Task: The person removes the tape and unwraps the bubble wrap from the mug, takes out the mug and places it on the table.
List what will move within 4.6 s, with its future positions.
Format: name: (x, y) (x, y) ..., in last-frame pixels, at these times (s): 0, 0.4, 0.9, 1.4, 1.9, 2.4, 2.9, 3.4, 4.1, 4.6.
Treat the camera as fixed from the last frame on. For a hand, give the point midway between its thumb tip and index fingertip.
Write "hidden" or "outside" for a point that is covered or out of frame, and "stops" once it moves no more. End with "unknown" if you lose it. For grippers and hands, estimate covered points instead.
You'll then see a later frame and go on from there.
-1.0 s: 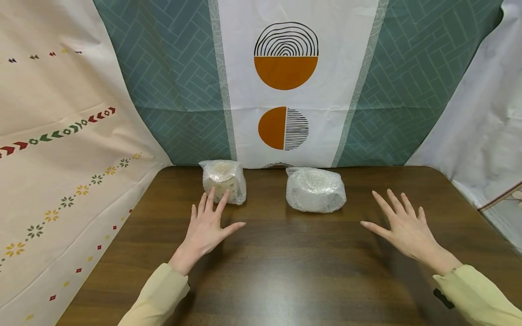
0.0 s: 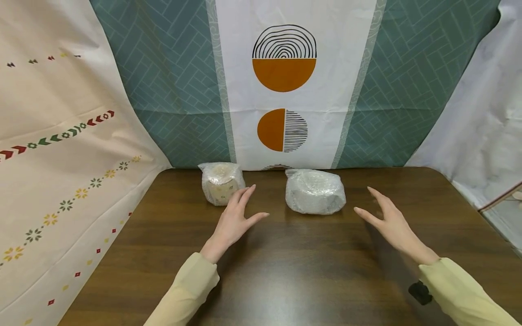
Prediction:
left hand: (258, 200) (269, 193) (276, 189) (284, 189) (288, 185) (291, 186) (296, 185) (299, 187) stops
right hand: (362, 198) (356, 194) (351, 192) (344, 187) (338, 187) (335, 186) (336, 186) (335, 186) (333, 188) (330, 191)

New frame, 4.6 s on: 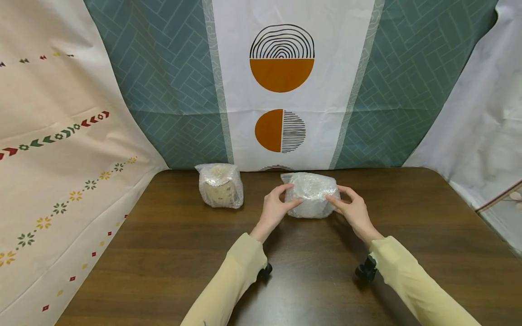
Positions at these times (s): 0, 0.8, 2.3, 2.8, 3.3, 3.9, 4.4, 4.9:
white mug in bubble wrap: (311, 196) (306, 200) (299, 207) stops
left hand: (296, 192) (292, 198) (285, 208) (284, 210) (284, 211) (278, 205) (277, 197) (284, 197)
right hand: (328, 192) (324, 197) (318, 205) stops

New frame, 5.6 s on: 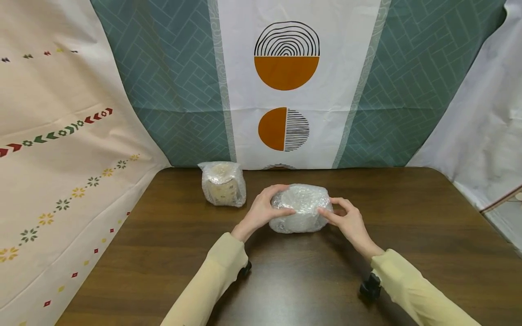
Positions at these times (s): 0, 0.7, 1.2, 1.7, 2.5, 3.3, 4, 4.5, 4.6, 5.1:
right hand: (321, 206) (321, 205) (324, 204) (330, 209) (316, 221) (310, 222) stops

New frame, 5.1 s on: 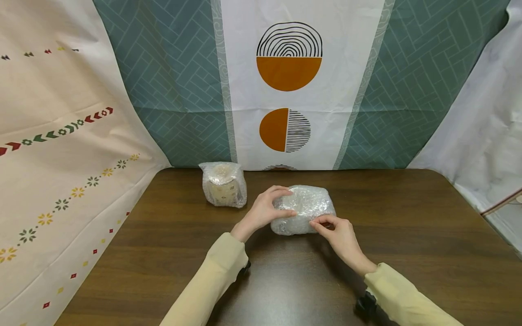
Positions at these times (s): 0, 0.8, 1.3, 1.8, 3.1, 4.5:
right hand: (309, 224) (308, 226) (309, 226) (311, 228) (306, 234) (324, 225)

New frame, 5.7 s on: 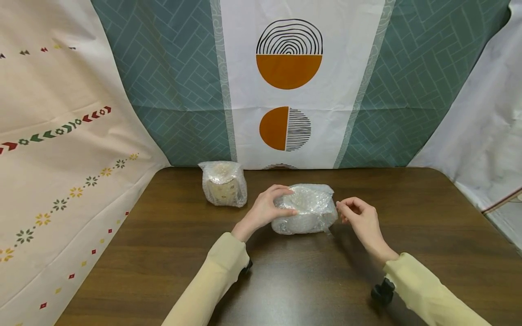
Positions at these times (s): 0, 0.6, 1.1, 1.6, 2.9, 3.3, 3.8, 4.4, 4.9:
right hand: (336, 206) (334, 198) (332, 191) (326, 190) (323, 192) (324, 191) (324, 190) (315, 181) (314, 178)

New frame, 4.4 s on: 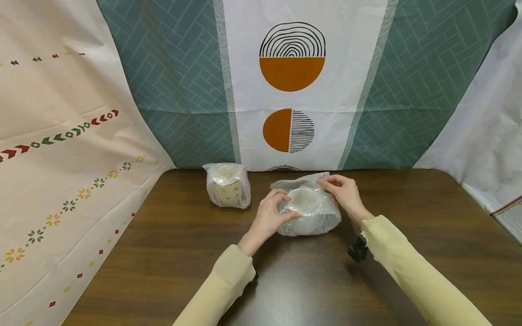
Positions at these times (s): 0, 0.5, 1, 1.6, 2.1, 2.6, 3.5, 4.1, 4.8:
right hand: (319, 182) (318, 179) (319, 175) (315, 179) (314, 184) (316, 189) (317, 199) (316, 208) (319, 204)

